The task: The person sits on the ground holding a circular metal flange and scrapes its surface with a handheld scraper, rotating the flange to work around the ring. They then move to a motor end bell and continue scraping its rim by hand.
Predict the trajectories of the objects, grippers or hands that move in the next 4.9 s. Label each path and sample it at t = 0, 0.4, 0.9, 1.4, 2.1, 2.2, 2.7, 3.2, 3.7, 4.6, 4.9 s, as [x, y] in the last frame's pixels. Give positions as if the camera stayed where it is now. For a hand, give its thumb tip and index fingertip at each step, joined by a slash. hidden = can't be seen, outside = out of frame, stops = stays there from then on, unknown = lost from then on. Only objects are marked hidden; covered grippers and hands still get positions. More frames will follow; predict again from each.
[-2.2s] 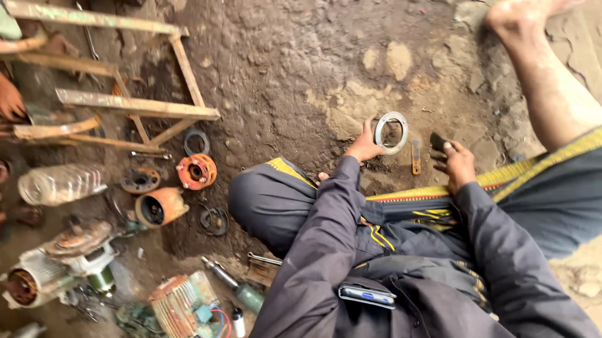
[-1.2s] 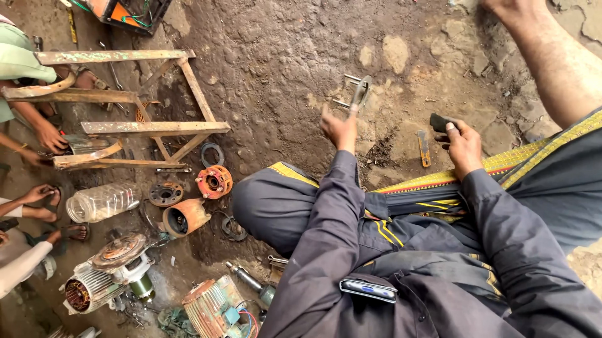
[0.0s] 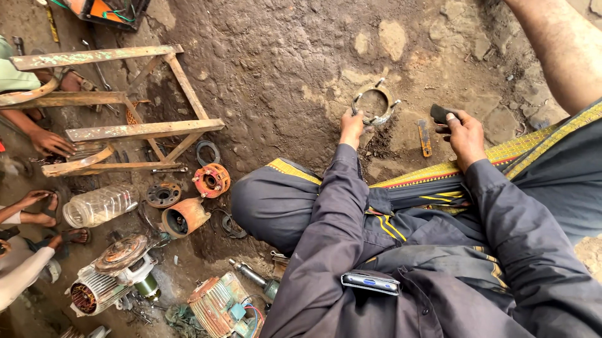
metal ring flange with four studs: [373, 104] [372, 102] [375, 92] [359, 140] [346, 135] [346, 136] [352, 141] [356, 144] [360, 147] [370, 149] [370, 148]
flat rusty scraper blade: [424, 138] [424, 138] [426, 118] [421, 143] [394, 147] [394, 147] [396, 149] [402, 143] [409, 136] [421, 132] [426, 131]
left hand: [363, 107]/[363, 103] [355, 96]/[353, 101] [354, 89]/[355, 88] [321, 128]/[336, 143] [307, 132]/[326, 143] [306, 131]/[324, 143] [312, 135]/[329, 148] [317, 134]/[334, 149] [321, 133]/[337, 148] [336, 127]/[349, 147] [337, 125]/[349, 146]
right hand: [442, 106]/[441, 96] [418, 149]/[435, 142] [416, 105]/[427, 94] [418, 165]/[424, 136] [381, 175]/[384, 152] [380, 174]/[384, 151] [387, 179]/[391, 154] [394, 178]/[398, 150] [402, 173]/[400, 147] [416, 164]/[409, 138] [423, 162]/[410, 135]

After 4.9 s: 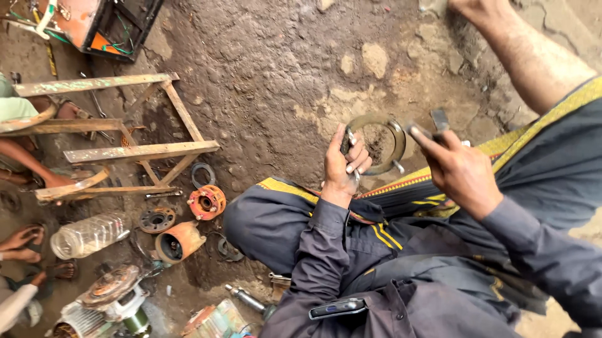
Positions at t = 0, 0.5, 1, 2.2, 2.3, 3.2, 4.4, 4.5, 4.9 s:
metal ring flange with four studs: [373, 144] [383, 147] [379, 140] [385, 133] [393, 117] [313, 134] [320, 142] [323, 139] [329, 137]
flat rusty scraper blade: [420, 134] [422, 125] [415, 115] [425, 104] [421, 108] [372, 153] [362, 171] [366, 165] [377, 163]
left hand: [340, 125]/[354, 143] [350, 124]/[363, 143] [351, 118]/[361, 136] [335, 121]/[375, 111] [322, 129]/[368, 111] [307, 142]/[281, 128] [314, 156]/[282, 133] [316, 153]/[284, 132] [322, 152]/[289, 128]
right hand: [426, 152]/[412, 126] [435, 145]/[412, 121] [435, 135]/[408, 112] [428, 103]/[417, 108] [429, 106]/[412, 100] [372, 166]/[378, 137] [358, 175]/[358, 147] [361, 174]/[362, 145] [372, 172]/[374, 137]

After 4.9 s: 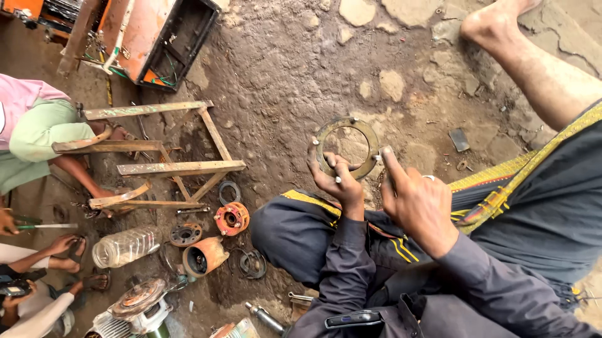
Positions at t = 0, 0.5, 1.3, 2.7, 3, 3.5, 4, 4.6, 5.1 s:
flat rusty scraper blade: [388, 170] [393, 167] [395, 162] [406, 158] [394, 160] [391, 158] [394, 161] [394, 153] [396, 148]
left hand: [339, 162]/[310, 141] [337, 156]/[311, 137] [334, 154]/[307, 139] [331, 154]/[308, 140] [333, 153]/[310, 138] [332, 153]/[311, 137] [334, 152]/[314, 135] [334, 149]/[315, 131] [329, 142]/[307, 122]
right hand: [385, 178]/[385, 147] [390, 180]/[389, 146] [390, 175]/[392, 143] [398, 169]/[408, 139] [388, 170]/[392, 138] [387, 171]/[388, 137] [389, 168]/[390, 133] [390, 164]/[390, 129] [388, 161]/[386, 124]

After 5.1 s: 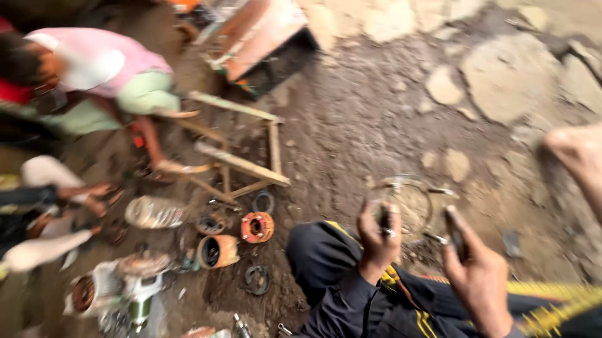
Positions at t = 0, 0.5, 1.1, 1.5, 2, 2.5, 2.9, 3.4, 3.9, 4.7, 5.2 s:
metal ring flange with four studs: [402, 207] [390, 194] [380, 197] [377, 197] [372, 188] [368, 191] [370, 190] [373, 189] [374, 190] [381, 191] [386, 195]
flat rusty scraper blade: [454, 235] [435, 220] [426, 223] [426, 226] [438, 221] [409, 215] [411, 218] [416, 221] [417, 217] [425, 212] [431, 213]
left hand: [392, 204]/[379, 179] [380, 187]/[377, 167] [370, 194]/[363, 169] [368, 194]/[360, 168] [358, 189]/[350, 169] [355, 191]/[342, 168] [358, 190]/[345, 166] [357, 190]/[344, 167] [359, 192]/[345, 170] [365, 191]/[355, 168] [373, 191]/[364, 167]
right hand: [441, 243]/[451, 209] [427, 231]/[434, 201] [419, 234]/[424, 200] [421, 233]/[427, 205] [429, 234]/[448, 205] [403, 227]/[417, 195] [403, 229]/[416, 197] [409, 232]/[423, 200] [410, 230]/[424, 198] [416, 224]/[432, 192] [425, 226]/[438, 195]

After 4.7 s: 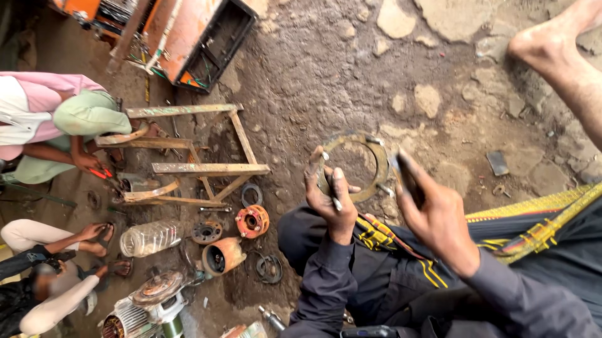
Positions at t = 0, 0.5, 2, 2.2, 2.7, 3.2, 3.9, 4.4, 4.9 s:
metal ring flange with four studs: [353, 167] [360, 168] [373, 174] [373, 175] [379, 175] [389, 178] [396, 185] stops
flat rusty scraper blade: [404, 177] [412, 174] [429, 185] [429, 185] [434, 181] [451, 189] [459, 197] [463, 192] [466, 194]
left hand: [336, 172]/[318, 149] [344, 169]/[329, 145] [358, 174]/[345, 148] [358, 172]/[345, 147] [365, 171]/[354, 144] [374, 174]/[366, 147] [384, 183]/[380, 156] [391, 184]/[390, 157] [387, 183]/[388, 157]
right hand: [399, 192]/[406, 153] [408, 190]/[415, 153] [424, 204]/[430, 164] [423, 203]/[429, 165] [426, 197]/[431, 159] [442, 203]/[447, 162] [452, 206]/[456, 162] [457, 205]/[457, 160] [461, 206]/[455, 160]

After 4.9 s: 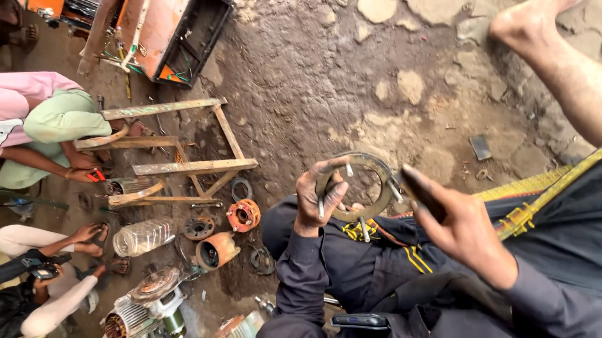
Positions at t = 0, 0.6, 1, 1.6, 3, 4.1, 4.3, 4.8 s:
metal ring flange with four studs: [357, 187] [359, 190] [380, 195] [380, 166] [320, 181] [329, 180] [334, 178] [341, 175]
flat rusty scraper blade: [419, 192] [530, 112] [497, 170] [406, 139] [370, 214] [374, 197] [377, 184] [386, 186]
left hand: [346, 184]/[346, 158] [347, 185]/[346, 157] [374, 191]/[371, 157] [407, 236]/[342, 163] [310, 191]/[288, 169] [320, 191]/[302, 168] [323, 189]/[305, 165] [329, 186]/[311, 160]
right hand: [415, 204]/[407, 160] [499, 113]/[506, 91] [507, 164]/[502, 173] [415, 141]/[404, 155] [364, 218]/[360, 190] [375, 207]/[370, 175] [378, 203]/[375, 171] [386, 201]/[385, 168]

